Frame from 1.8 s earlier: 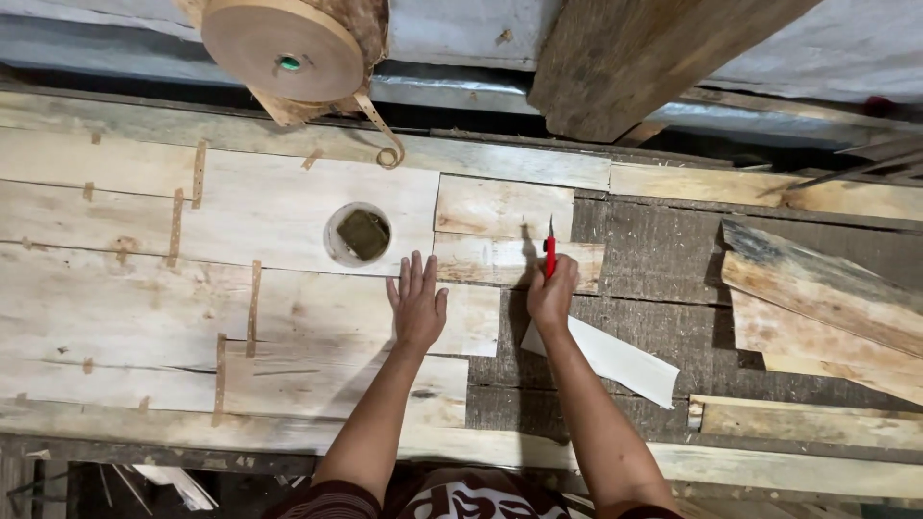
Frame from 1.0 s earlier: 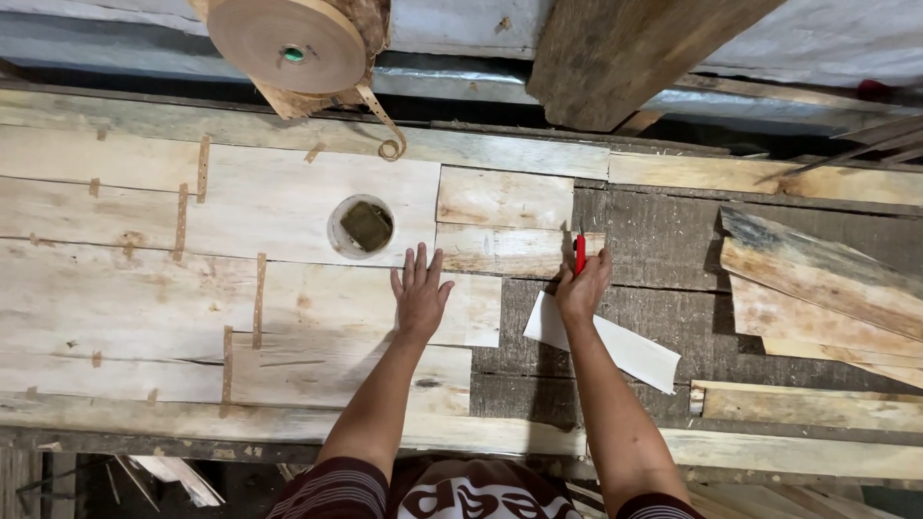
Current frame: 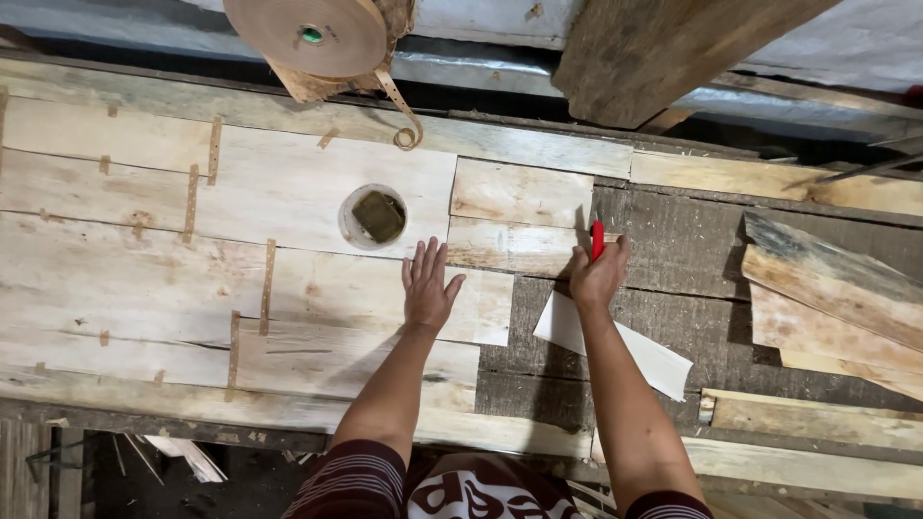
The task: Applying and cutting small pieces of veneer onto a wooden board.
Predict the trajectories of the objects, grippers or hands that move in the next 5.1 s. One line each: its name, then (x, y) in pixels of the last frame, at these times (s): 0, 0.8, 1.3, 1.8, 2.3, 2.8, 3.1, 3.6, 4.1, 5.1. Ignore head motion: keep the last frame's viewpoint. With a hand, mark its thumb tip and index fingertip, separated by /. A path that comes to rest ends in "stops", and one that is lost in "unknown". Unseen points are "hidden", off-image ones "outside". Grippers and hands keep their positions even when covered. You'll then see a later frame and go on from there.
red utility knife: (597, 238) (594, 238) (589, 240) (587, 238) (533, 222) (484, 190) stops
right hand: (580, 245)/(595, 253) (575, 251)/(593, 254) (573, 253)/(590, 254) (574, 252)/(590, 252) (532, 231)/(551, 202) (473, 199)/(500, 193) (472, 202)/(499, 194) (480, 204)/(494, 201) (478, 207)/(496, 200) (476, 199)/(500, 200)

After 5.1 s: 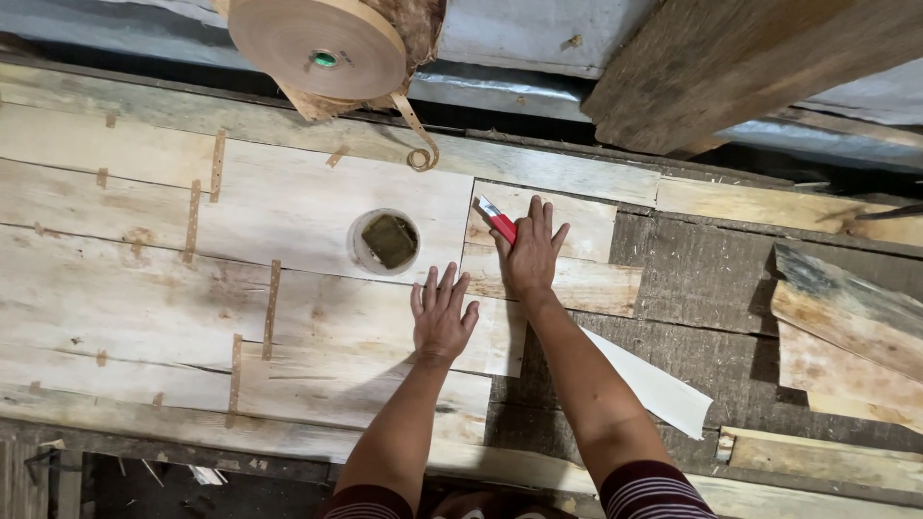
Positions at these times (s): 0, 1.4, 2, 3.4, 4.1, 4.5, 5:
red utility knife: (500, 223) (497, 226) (548, 255) (563, 253) stops
left hand: (476, 304)/(465, 275) (476, 303)/(463, 275) (476, 305)/(464, 275) (480, 306)/(465, 276) (481, 348)/(476, 329) (464, 355)/(456, 347) (393, 326)/(389, 316)
right hand: (493, 229)/(517, 228) (493, 235)/(515, 229) (536, 266)/(555, 268) (508, 321)/(511, 299) (529, 364)/(537, 365) (529, 369)/(530, 366) (448, 314)/(455, 293)

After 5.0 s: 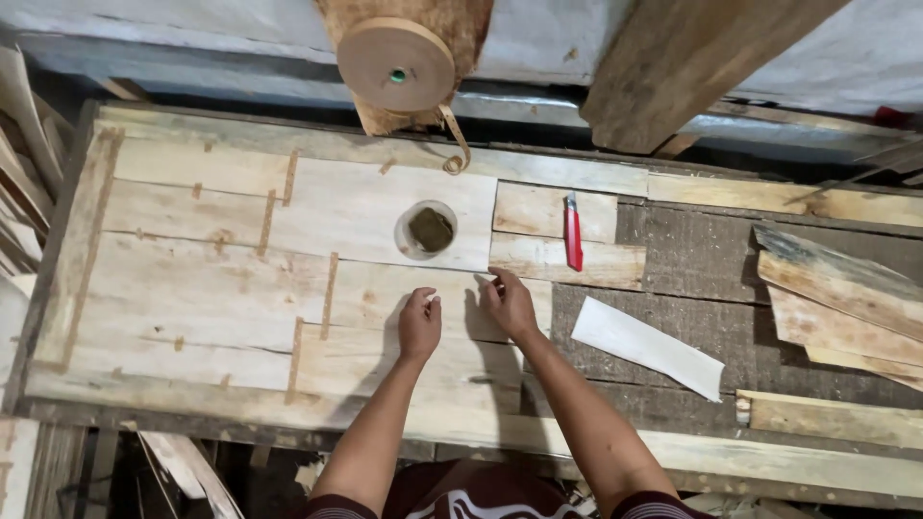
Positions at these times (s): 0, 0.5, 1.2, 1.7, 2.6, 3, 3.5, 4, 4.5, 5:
plastic cup with sponge: (425, 229) (432, 233) (390, 233) stops
large roll of brown tape: (397, 69) (397, 69) (397, 69) (417, 68) (415, 74) stops
strip of brown perforated tape: hidden hidden (462, 138) (436, 150) (434, 154) (457, 176) (457, 185) (438, 187) (456, 252) (432, 290)
left hand: (439, 296)/(434, 289) (405, 288)/(403, 285) (418, 218)/(418, 218) (408, 136)/(395, 127) (407, 126)/(410, 135) (408, 122)/(408, 133) (397, 123)/(401, 138) (426, 166)/(426, 157) (445, 262)/(451, 266) (428, 269)/(440, 285)
right hand: (486, 283)/(490, 269) (458, 234)/(472, 227) (457, 155)/(484, 136) (457, 173)/(456, 167) (416, 140)/(425, 118) (409, 127)/(414, 125) (408, 135)/(409, 133) (441, 168)/(436, 172) (479, 231)/(471, 230) (433, 276)/(422, 274)

